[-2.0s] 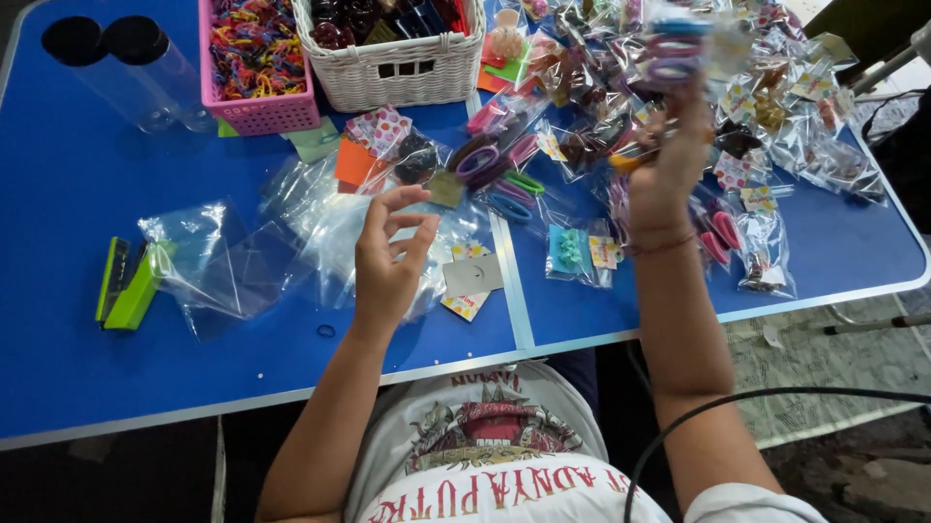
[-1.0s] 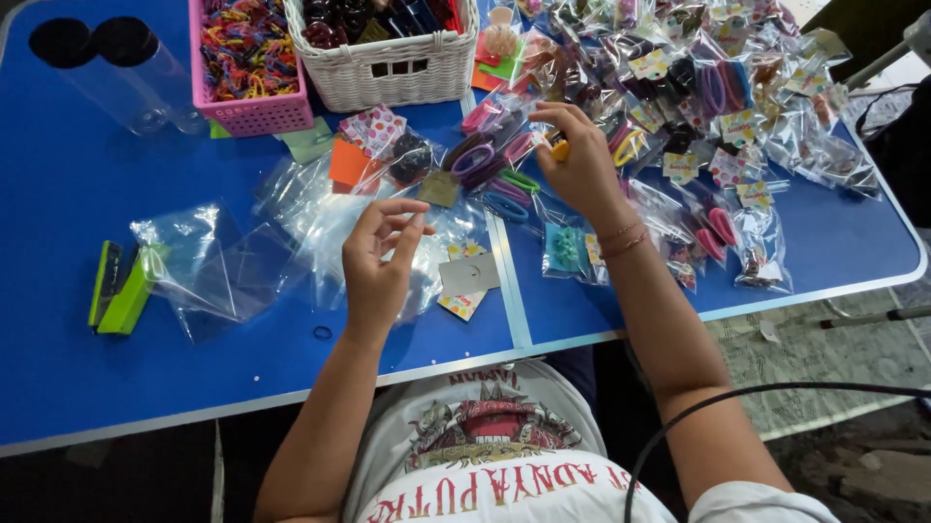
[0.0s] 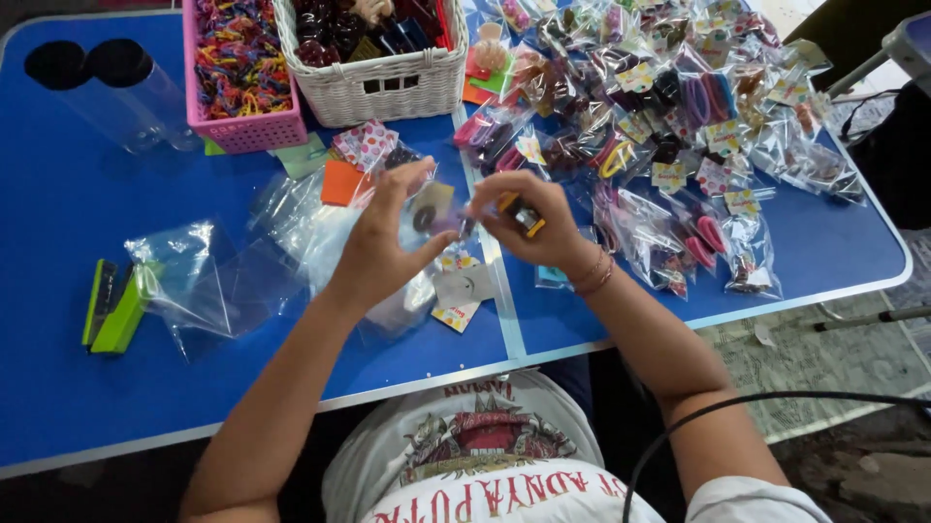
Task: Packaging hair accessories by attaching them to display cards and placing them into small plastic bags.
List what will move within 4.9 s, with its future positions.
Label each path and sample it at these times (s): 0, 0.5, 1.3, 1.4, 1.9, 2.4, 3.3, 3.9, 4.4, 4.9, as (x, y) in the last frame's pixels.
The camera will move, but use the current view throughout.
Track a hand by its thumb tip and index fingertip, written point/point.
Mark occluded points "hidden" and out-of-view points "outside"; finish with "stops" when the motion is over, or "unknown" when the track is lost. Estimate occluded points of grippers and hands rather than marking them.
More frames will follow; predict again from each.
small yellow stapler: (521, 215) (503, 205) (510, 204) (510, 205) (502, 206) (502, 205) (502, 230) (494, 252) (518, 212) (507, 211)
bag of purple and brown hair ties: (444, 218) (444, 235) (445, 252) (446, 253) (441, 259) (438, 256) (392, 222) (388, 233) (424, 265) (428, 259)
patterned Spring label card: (464, 285) (464, 285) (464, 285) (464, 285) (464, 285) (464, 285) (464, 285) (468, 288) (455, 222) (457, 222)
left hand: (450, 234)/(430, 170) (443, 226)/(426, 226) (438, 221)/(440, 207) (439, 223)/(441, 212) (430, 220)/(439, 213) (426, 224)/(445, 223) (372, 189)/(389, 186) (367, 198)/(393, 195) (424, 226)/(444, 227) (444, 234)/(444, 231)
right hand: (474, 215)/(474, 182) (452, 220)/(454, 192) (460, 229)/(463, 218) (461, 230)/(465, 220) (464, 223)/(456, 214) (465, 223)/(456, 189) (467, 266)/(467, 246) (471, 290)/(468, 278) (467, 226)/(472, 224) (465, 233)/(469, 193)

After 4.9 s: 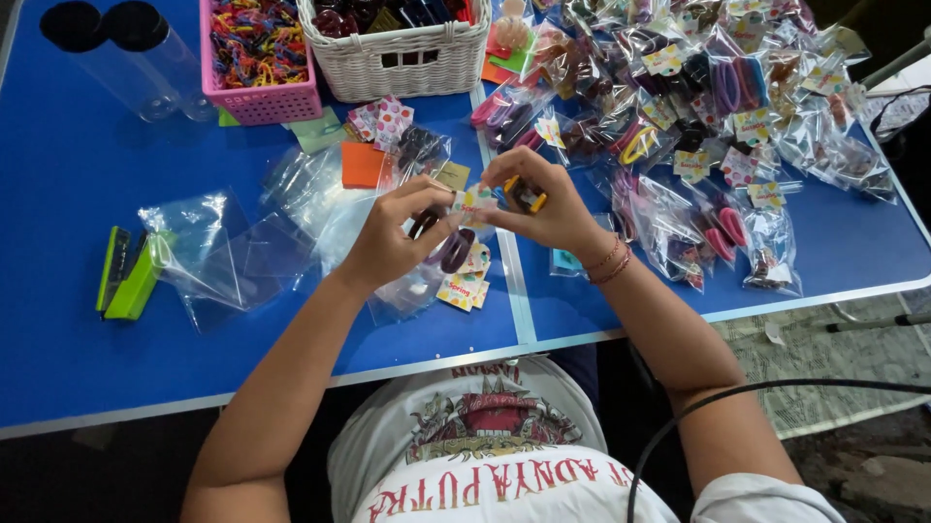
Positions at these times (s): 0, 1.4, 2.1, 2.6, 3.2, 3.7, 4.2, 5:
bag of purple and brown hair ties: (442, 240) (454, 232) (455, 238) (455, 241) (468, 272) (469, 278) (469, 281) (472, 263)
patterned Spring label card: (474, 202) (471, 201) (471, 202) (470, 202) (486, 231) hidden hidden (490, 224)
left hand: (459, 214)/(459, 211) (451, 211)/(453, 186) (450, 196)/(458, 190) (460, 212)/(459, 200) (477, 238)/(469, 227) (481, 241)/(475, 228) (484, 244)/(475, 229) (477, 231)/(475, 212)
right hand: (480, 215)/(487, 173) (480, 203)/(485, 183) (479, 206)/(483, 186) (478, 207)/(480, 188) (501, 195)/(455, 195) (472, 223)/(441, 204) (463, 230)/(448, 210) (546, 149)/(487, 160)

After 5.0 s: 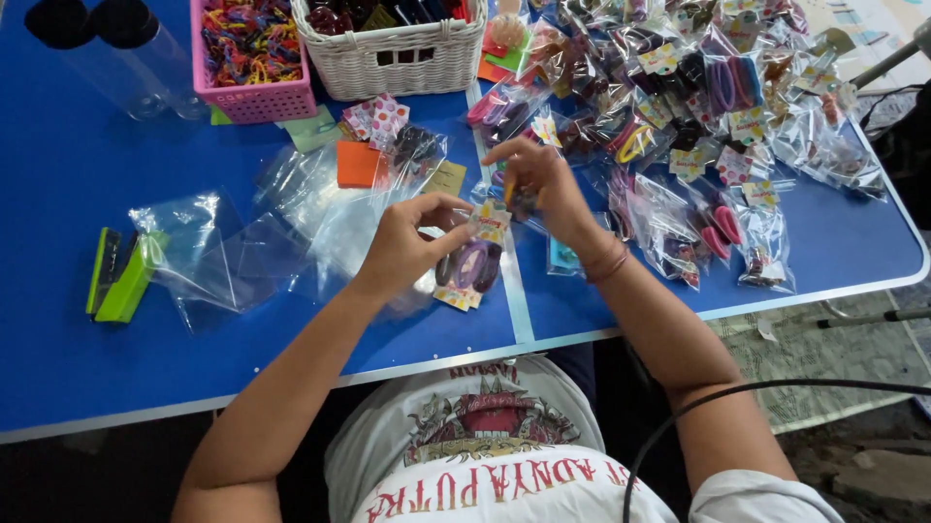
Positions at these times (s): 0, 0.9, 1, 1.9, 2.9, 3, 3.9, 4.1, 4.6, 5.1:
small yellow stapler: (514, 189) (512, 209) (502, 206) (859, 149) (585, 75) (574, 55) (608, 27) (551, 140) (551, 175) (531, 176)
bag of purple and brown hair ties: (471, 261) (501, 298) (500, 298) (717, 132) hidden hidden hidden hidden hidden hidden
patterned Spring label card: (490, 222) (523, 267) (521, 263) (755, 92) hidden hidden hidden hidden hidden hidden
bag with amber claw clip: (547, 48) (547, 48) (547, 48) (547, 48) (547, 48) (547, 48) (535, 98) (494, 229) (470, 223) (461, 228)
left hand: (476, 230)/(474, 211) (506, 270)/(505, 250) (502, 267)/(502, 248) (447, 206)/(451, 194) (402, 182)/(406, 183) (401, 180)/(404, 181) (432, 199)/(420, 157) (489, 257)/(466, 162) (481, 248)/(464, 180) (452, 199)/(464, 170)
right hand: (545, 146)/(486, 158) (593, 174)/(473, 164) (546, 194)/(464, 164) (780, 116)/(792, 124) (547, 106)/(570, 30) (531, 88)/(565, 4) (564, 57)/(572, 48) (515, 182)/(516, 161) (507, 215)/(498, 166) (480, 211)/(482, 181)

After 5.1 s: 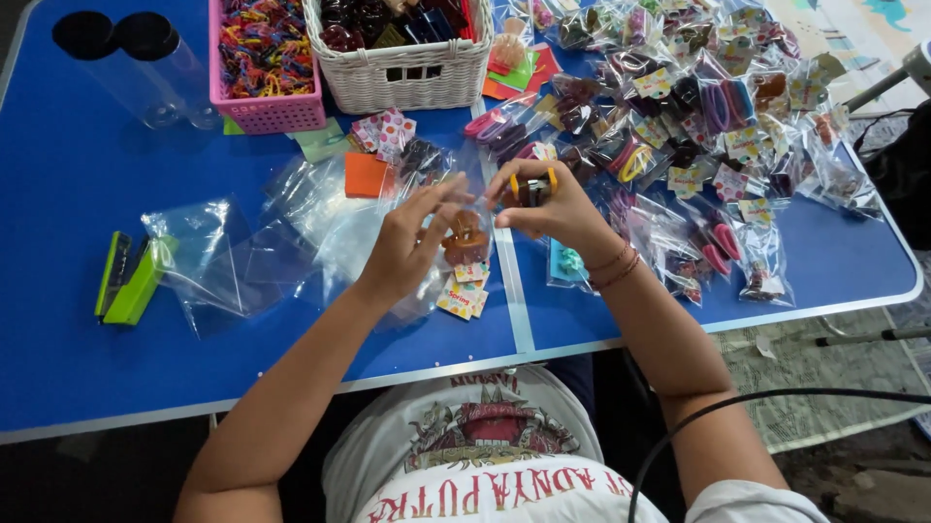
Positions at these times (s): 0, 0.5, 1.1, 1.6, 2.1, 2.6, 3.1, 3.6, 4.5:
small yellow stapler: (532, 189) (533, 184) (542, 180) (542, 179) (529, 184) (537, 178) (498, 232) (510, 200) (537, 188)
bag with amber claw clip: (464, 238) (459, 241) (475, 229) (468, 256) (470, 253) (466, 230) (403, 195) (410, 224) (436, 251)
patterned Spring label card: (471, 270) (471, 270) (471, 270) (471, 270) (471, 270) (471, 270) (471, 270) (465, 216) (485, 195)
left hand: (456, 210)/(467, 182) (450, 204)/(467, 186) (445, 201)/(457, 177) (448, 210)/(466, 207) (446, 208)/(464, 219) (450, 211)/(461, 197) (374, 163)/(359, 141) (405, 190)/(401, 165) (453, 219)/(456, 197)
right hand: (483, 222)/(485, 193) (482, 216)/(486, 198) (497, 193)/(494, 183) (507, 189)/(495, 180) (489, 212)/(487, 184) (489, 202)/(493, 178) (476, 268)/(482, 244) (479, 231)/(483, 215) (492, 194)/(488, 175)

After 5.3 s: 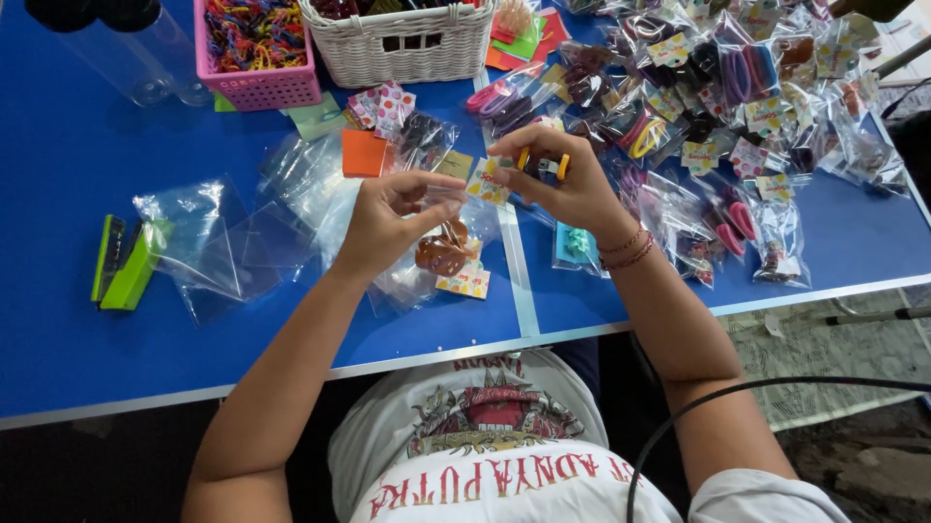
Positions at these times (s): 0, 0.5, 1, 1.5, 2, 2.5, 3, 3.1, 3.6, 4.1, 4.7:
small yellow stapler: (543, 166) (530, 175) (527, 175) (528, 180) (514, 177) (524, 172) (518, 178) (516, 178) (521, 177) (525, 174) (526, 170)
bag with amber claw clip: (442, 245) (441, 245) (444, 248) (443, 241) (443, 236) (456, 231) stops
patterned Spring label card: (489, 179) (487, 178) (485, 176) (487, 175) (471, 188) (477, 181) (473, 190) (471, 190) (476, 186) stops
left hand: (459, 208)/(462, 184) (461, 209)/(464, 180) (461, 213)/(466, 180) (455, 202)/(458, 172) (454, 200)/(455, 172) (447, 189)/(446, 175) (453, 195)/(453, 180) (453, 195)/(453, 180) (473, 206)/(462, 183) (458, 192)/(463, 178) (452, 198)/(451, 173)
right hand: (498, 179)/(494, 153) (486, 206)/(478, 153) (488, 196)/(473, 158) (482, 201)/(471, 147) (473, 196)/(469, 163) (483, 189)/(484, 169) (475, 200)/(477, 178) (474, 201)/(477, 179) (480, 190)/(485, 172) (483, 186)/(489, 166) (483, 187)/(487, 163)

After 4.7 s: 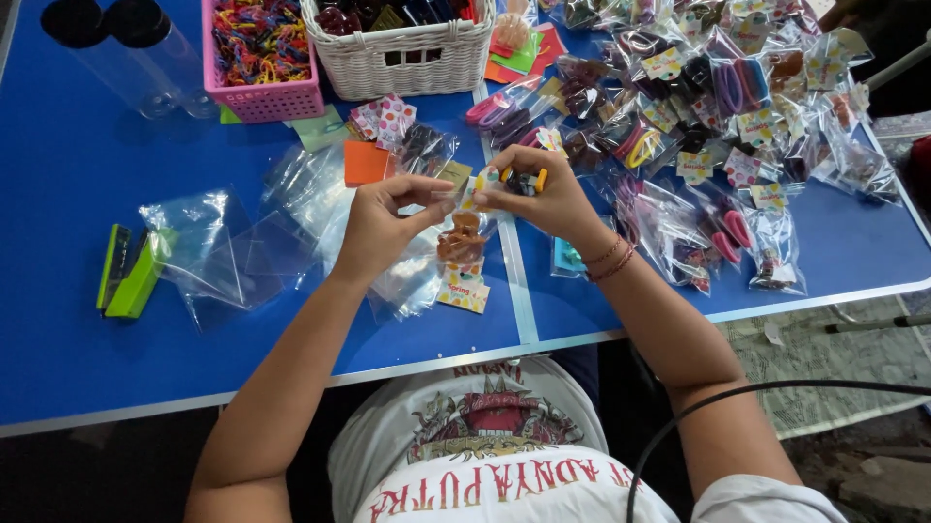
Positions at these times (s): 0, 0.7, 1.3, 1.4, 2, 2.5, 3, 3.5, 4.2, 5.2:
small yellow stapler: (524, 180) (521, 185) (526, 184) (528, 183) (525, 182) (525, 185) (505, 184) (524, 193) (549, 204) hidden
bag with amber claw clip: (461, 240) (463, 240) (462, 233) (463, 242) (461, 245) (463, 247) (462, 252) (467, 274) (481, 283) (470, 221)
patterned Spring label card: (476, 190) (477, 195) (478, 193) (478, 195) (474, 201) (478, 206) (479, 214) (488, 229) hidden (474, 175)
left hand: (452, 207)/(451, 183) (462, 215)/(460, 191) (466, 214)/(463, 197) (464, 211)/(462, 197) (454, 207)/(457, 195) (461, 212)/(463, 198) (463, 221)/(465, 206) (479, 233)/(479, 215) (485, 246)/(481, 227) (452, 205)/(448, 181)
right hand: (482, 197)/(487, 173) (480, 206)/(483, 186) (480, 207)/(483, 184) (481, 206)/(483, 181) (483, 207)/(483, 187) (482, 213)/(481, 189) (507, 168)/(472, 178) (489, 187)/(433, 177) (480, 196)/(451, 201) (502, 168)/(499, 181)

